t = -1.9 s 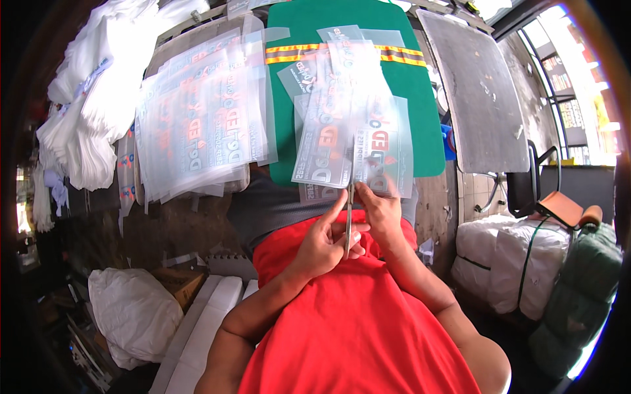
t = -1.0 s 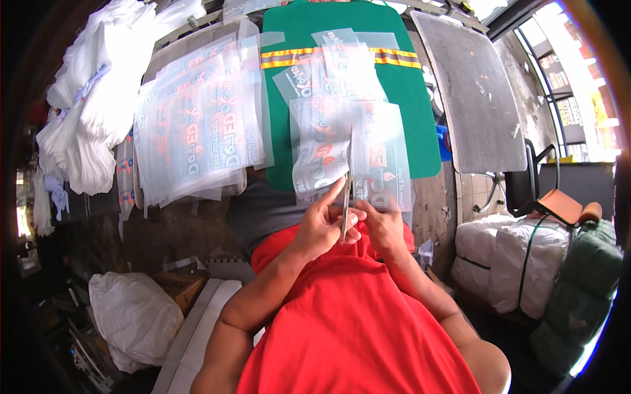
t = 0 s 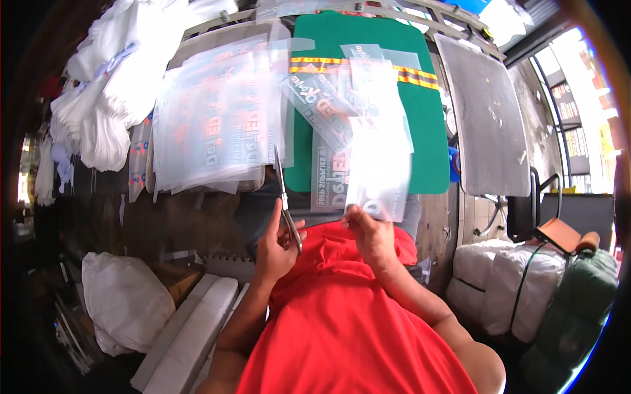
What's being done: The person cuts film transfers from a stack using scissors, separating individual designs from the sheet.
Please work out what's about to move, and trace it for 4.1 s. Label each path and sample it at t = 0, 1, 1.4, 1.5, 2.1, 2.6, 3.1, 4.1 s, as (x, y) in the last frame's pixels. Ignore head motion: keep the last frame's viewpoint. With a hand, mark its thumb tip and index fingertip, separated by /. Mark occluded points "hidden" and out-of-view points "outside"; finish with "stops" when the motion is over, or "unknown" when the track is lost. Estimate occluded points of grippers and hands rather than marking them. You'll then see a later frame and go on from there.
metal scissors: (285, 200) (315, 156) (311, 143) (307, 147) (285, 148) (291, 148) (296, 146) (209, 217)
translucent printed film sheet: (380, 167) (367, 124) stops
cut printed film strip: (320, 110) (318, 97) (327, 86) (320, 86) hidden hidden hidden hidden
left hand: (303, 234)/(280, 198) (338, 184)/(312, 153) (327, 174)/(314, 143) (324, 176)/(311, 146) (312, 171)/(295, 153) (319, 169)/(300, 151) (323, 167)/(306, 149) (242, 236)/(210, 220)
right hand: (357, 204)/(357, 198) (343, 146)/(342, 118) (347, 122)/(351, 99) (342, 118)/(347, 96) (295, 103)/(316, 70) (297, 54)/(301, 55) (411, 44)/(412, 22) (272, 157)/(262, 140)

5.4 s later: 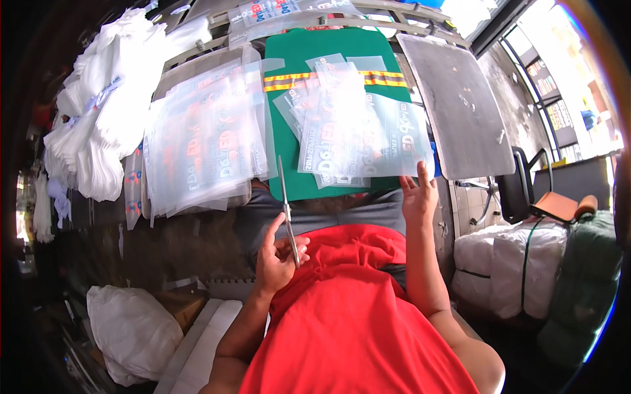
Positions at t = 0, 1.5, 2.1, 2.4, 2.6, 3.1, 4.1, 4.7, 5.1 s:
metal scissors: (287, 210) (298, 235) (301, 236) (297, 230) (297, 233) (301, 239) (341, 208) (341, 205) (340, 198)
translucent printed film sheet: (365, 135) (355, 134) (354, 134) (355, 133) (354, 134) (355, 133) (352, 139) (353, 136) (357, 144)
left hand: (302, 244)/(283, 214) (294, 275)/(292, 235) (302, 271)/(299, 235) (293, 267)/(289, 231) (290, 270)/(288, 235) (299, 274)/(293, 238) (347, 239)/(334, 200) (346, 235)/(334, 202) (347, 226)/(334, 194)
right hand: (423, 162)/(422, 163) (359, 164)/(355, 157) (357, 163)/(353, 161) (356, 165)/(354, 160) (356, 166)/(354, 160) (357, 162)/(354, 158) (357, 167)/(358, 154) (349, 167)/(350, 158) (346, 180)/(348, 173)

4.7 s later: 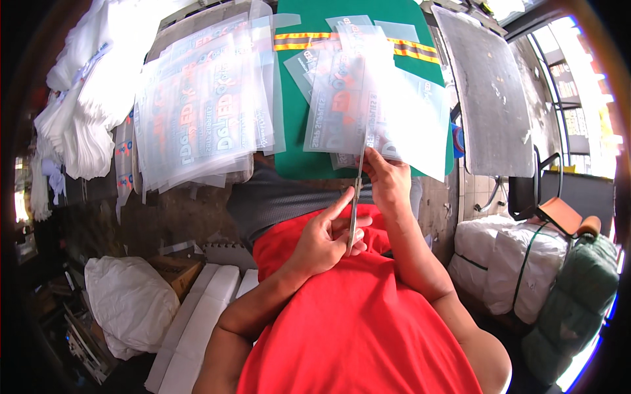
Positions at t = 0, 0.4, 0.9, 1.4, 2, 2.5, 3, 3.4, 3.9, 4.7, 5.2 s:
metal scissors: (357, 192) (357, 183) (358, 166) (364, 124) (330, 128) (319, 219) (358, 197) (357, 195) (357, 194) (360, 193) (363, 169)
translucent printed film sheet: (378, 113) (381, 122) (389, 129) (408, 151) (384, 141) (380, 111) (371, 118) (372, 117) (372, 115) (379, 125) (398, 142)
cut printed film strip: (337, 105) (333, 114) (329, 118) (330, 110) (317, 86) stops
cut printed film strip: hidden hidden hidden hidden hidden hidden (339, 111) (340, 110) (339, 110) (339, 122) (334, 130)
left hand: (360, 228)/(349, 186) (362, 218)/(350, 177) (363, 199)/(352, 160) (374, 146)/(361, 116) (336, 163)/(326, 124) (311, 256)/(310, 207) (358, 238)/(349, 189) (356, 237)/(349, 188) (356, 234)/(348, 188) (362, 228)/(353, 184) (366, 198)/(357, 158)
right hand: (369, 147)/(370, 136) (364, 161)/(366, 152) (367, 170)/(368, 162) (376, 192)/(377, 185) (376, 180)/(382, 157) (387, 151)/(388, 140) (380, 156)/(384, 139) (382, 156)/(384, 140) (375, 153)/(376, 142) (375, 161)/(378, 153) (374, 185)/(376, 175)

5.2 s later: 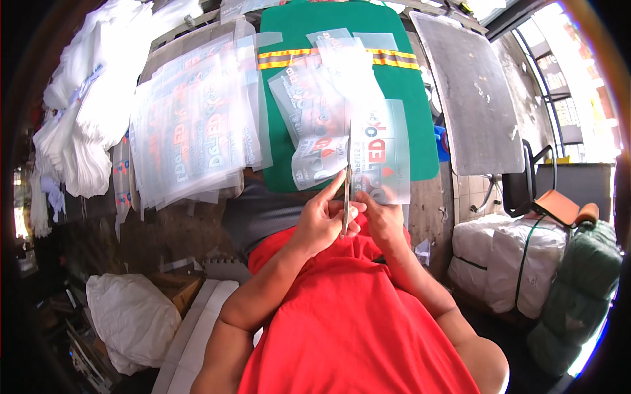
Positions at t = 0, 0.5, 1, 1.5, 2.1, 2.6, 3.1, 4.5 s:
metal scissors: (348, 179) (350, 145) (302, 199) (266, 204) (279, 96) (328, 83) (230, 147) (182, 177)
translucent printed film sheet: (380, 151) (391, 168) (408, 115) (321, 114) (336, 117) (345, 110) stops
cut printed film strip: (321, 143) (320, 131) (300, 119) (300, 119) (298, 110) (320, 104) (314, 106) (312, 109)
left hand: (352, 207)/(341, 169) (360, 171)/(349, 139) (303, 236)/(297, 191) (276, 238)/(261, 202) (289, 127)/(274, 91) (318, 122)/(310, 83) (254, 183)/(227, 156) (218, 194)/(184, 184)
right hand: (360, 194)/(362, 184) (376, 214)/(379, 202) (387, 129)/(392, 113) (329, 152)/(328, 145) (352, 105)/(382, 82) (350, 113)/(378, 85) (289, 138)/(284, 105) (310, 137)/(306, 119)

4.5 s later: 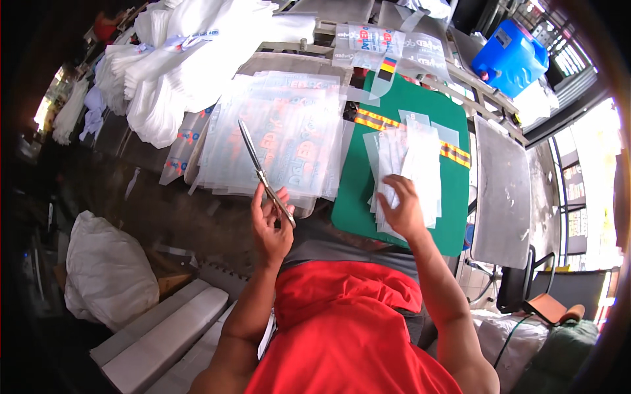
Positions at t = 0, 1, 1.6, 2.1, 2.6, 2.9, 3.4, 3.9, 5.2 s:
metal scissors: (262, 176) (228, 198) (234, 199) (232, 207) (230, 225) (229, 214) (232, 215) (296, 208) (374, 262)
translucent printed film sheet: (276, 138) (276, 138) (276, 138) (276, 138) (277, 143) (277, 140) (286, 128) (415, 199) (417, 199)
left hand: (288, 207)/(262, 184) (254, 221)/(229, 203) (263, 220)/(239, 201) (257, 231)/(231, 213) (255, 247)/(230, 230) (254, 240)/(228, 222) (262, 239)/(235, 221) (308, 241)/(294, 214) (364, 294)/(366, 258)
right hand: (381, 193)/(385, 178) (428, 255)/(414, 251) (431, 249)/(416, 246) (392, 261)/(390, 249) (307, 186)/(304, 165) (285, 183)/(286, 153) (344, 129)/(333, 119) (449, 242)/(444, 230) (407, 228)/(401, 227)

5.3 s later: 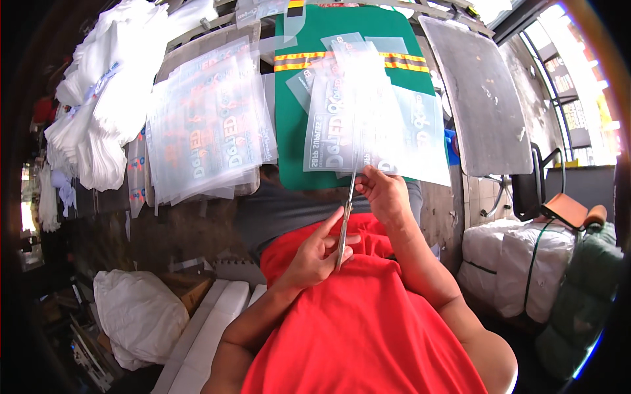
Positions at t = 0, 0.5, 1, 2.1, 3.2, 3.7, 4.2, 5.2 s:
metal scissors: (348, 209) (350, 203) (349, 203) (355, 190) (373, 139) (299, 206) (354, 213) (359, 201)
translucent printed film sheet: (377, 128) (372, 130) (370, 130) (381, 142) (422, 161) (376, 131) (368, 128) (369, 133)
cut printed film strip: hidden (333, 121) (331, 121) (334, 134) (334, 139) stops
left hand: (347, 248)/(338, 208) (353, 241)/(342, 199) (351, 241)/(339, 198) (361, 218)/(349, 183) (379, 179)/(368, 136) (302, 229)/(294, 189) (350, 253)/(343, 209) (360, 238)/(350, 196)
right hand: (370, 164)/(365, 164) (362, 168)/(362, 165) (361, 167)/(362, 159) (363, 180)/(367, 170) (381, 195)/(395, 168) (377, 163)/(376, 159) (377, 160)/(379, 149) (369, 167)/(374, 155)

